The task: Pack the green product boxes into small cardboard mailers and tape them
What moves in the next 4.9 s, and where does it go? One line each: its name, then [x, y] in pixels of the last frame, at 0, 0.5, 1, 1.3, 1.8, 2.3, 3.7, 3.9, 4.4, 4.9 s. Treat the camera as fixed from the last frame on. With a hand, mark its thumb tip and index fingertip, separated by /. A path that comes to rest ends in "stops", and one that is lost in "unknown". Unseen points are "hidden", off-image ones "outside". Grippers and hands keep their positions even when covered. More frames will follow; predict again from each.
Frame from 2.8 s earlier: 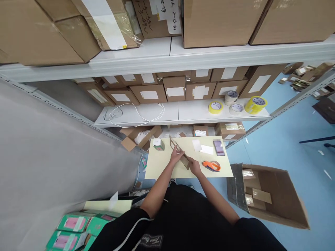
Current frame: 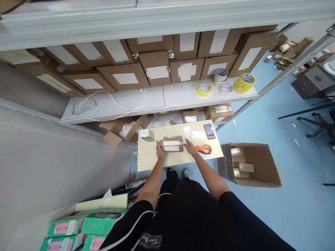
orange and blue tape dispenser: [204, 149] [202, 148] [202, 147] [194, 144] [179, 147] [179, 148] [177, 148] [183, 149] stops
left hand: [161, 144]/[156, 141] [162, 144]/[158, 141] [163, 143]/[159, 141] [164, 143]/[161, 141] [166, 145]/[163, 142] unknown
right hand: [184, 144]/[184, 139] [204, 154]/[203, 151] [201, 149]/[203, 147] [194, 148]/[195, 145] [178, 150]/[179, 146] [178, 151]/[179, 147] [178, 148]/[182, 149] [183, 149]/[189, 149] stops

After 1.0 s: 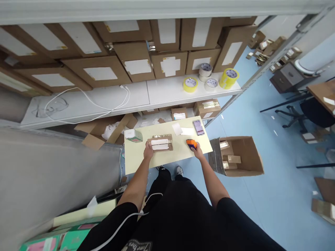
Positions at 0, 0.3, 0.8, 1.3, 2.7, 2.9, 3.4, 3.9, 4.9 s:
small brown cardboard mailer box: [161, 143] [162, 143] [162, 145] hidden [156, 149] [156, 149] [156, 149] [157, 148] [161, 147]
orange and blue tape dispenser: [192, 144] [183, 142] [166, 147] [166, 147] [163, 148] [170, 148] [170, 148] [172, 148] [175, 146]
right hand: [191, 147]/[193, 143] [183, 145]/[184, 143] [167, 150]/[168, 145] [167, 150]/[168, 145] [166, 147]/[171, 147] [171, 147]/[178, 147] [172, 148]/[178, 149] [174, 148]/[179, 149] [176, 146]/[182, 147]

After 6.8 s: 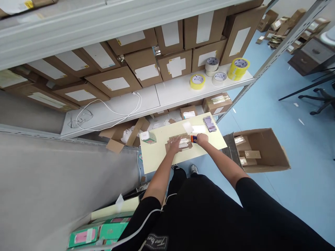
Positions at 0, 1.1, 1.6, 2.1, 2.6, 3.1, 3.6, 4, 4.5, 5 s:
small brown cardboard mailer box: [180, 144] [180, 143] [178, 143] [174, 140] [176, 146] [176, 142] [177, 144] [177, 143] [175, 151] [172, 158]
orange and blue tape dispenser: [195, 139] [208, 147] stops
left hand: [182, 151]/[181, 137] [182, 152]/[181, 137] [171, 144]/[169, 144] [167, 146]/[164, 144] [171, 151]/[166, 145] [171, 148]/[164, 140] [174, 152]/[173, 148] [175, 151]/[173, 149] [173, 158]/[173, 157] [173, 169]/[172, 168]
right hand: [196, 140]/[199, 139] [188, 143]/[189, 144] [188, 142]/[190, 144] [187, 137]/[187, 138] [188, 146]/[187, 140] [186, 150]/[188, 138] [180, 150]/[177, 147] [186, 147]/[184, 145] [182, 150]/[181, 147] [182, 154]/[177, 145]

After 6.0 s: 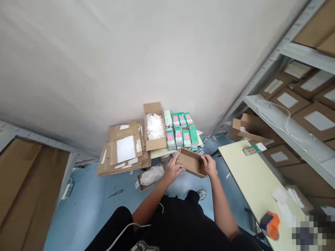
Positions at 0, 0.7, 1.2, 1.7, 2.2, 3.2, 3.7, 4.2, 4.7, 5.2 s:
small brown cardboard mailer box: [192, 162] [146, 156] [154, 150] [154, 149] [153, 151] [198, 155] [265, 179] [273, 172] [263, 167] [263, 167]
green product box: [253, 149] [253, 149] [253, 149] [253, 149] [253, 149] [253, 149] [253, 149] [253, 149] [252, 145] [246, 143]
white packing paper scraps: hidden hidden hidden [152, 129] [155, 129] [200, 161] [264, 183] [273, 172] [269, 169] [265, 166]
left hand: [184, 168]/[183, 167] [142, 168]/[142, 167] [148, 161]/[147, 160] [149, 159]/[149, 158] [147, 163]/[147, 162] [191, 164]/[190, 163] [250, 178]/[249, 178] unknown
right hand: [203, 156]/[200, 158] [154, 143]/[154, 138] [152, 130]/[152, 123] [149, 129]/[148, 130] [154, 129]/[153, 129] [213, 162]/[211, 153] [283, 194]/[288, 187] [285, 184]/[289, 178] [266, 148]/[264, 147] [261, 145]/[258, 144]

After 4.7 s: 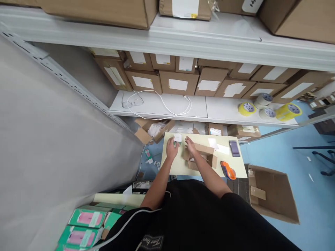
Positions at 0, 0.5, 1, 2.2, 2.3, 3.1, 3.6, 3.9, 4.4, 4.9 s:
green product box: [177, 140] [173, 143] [194, 147] [202, 156] [199, 158] [200, 157] [204, 157] [202, 156] [201, 158] [199, 158]
white packing paper scraps: [205, 162] [201, 160] [198, 158] hidden hidden hidden hidden hidden hidden hidden
left hand: [177, 143]/[175, 137] [167, 139]/[166, 135] [183, 147]/[181, 140] [204, 152]/[199, 145] [202, 149]/[197, 143] [198, 157]/[197, 154] [197, 154]/[195, 152] [193, 155]/[193, 151] [192, 159]/[192, 153] [194, 166]/[194, 162]
right hand: [186, 139]/[184, 136] [182, 141]/[180, 139] [205, 152]/[204, 149] [207, 163]/[208, 157] [207, 164]/[206, 157] [204, 163]/[205, 159] [215, 162]/[214, 161] [213, 160]/[213, 163] [210, 163]/[212, 163] [211, 167]/[214, 159]

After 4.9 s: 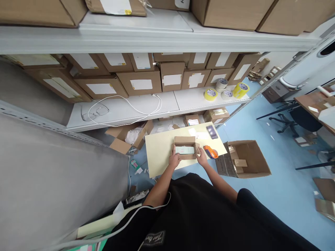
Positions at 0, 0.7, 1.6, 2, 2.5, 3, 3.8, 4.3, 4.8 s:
small brown cardboard mailer box: [185, 149] [197, 165] outside outside outside outside outside outside outside
green product box: [185, 150] [198, 169] outside outside outside outside outside outside outside
left hand: [182, 159]/[180, 155] [195, 178]/[196, 177] outside outside outside outside outside outside outside
right hand: [196, 154]/[197, 147] [208, 161]/[206, 153] outside outside outside outside outside outside outside

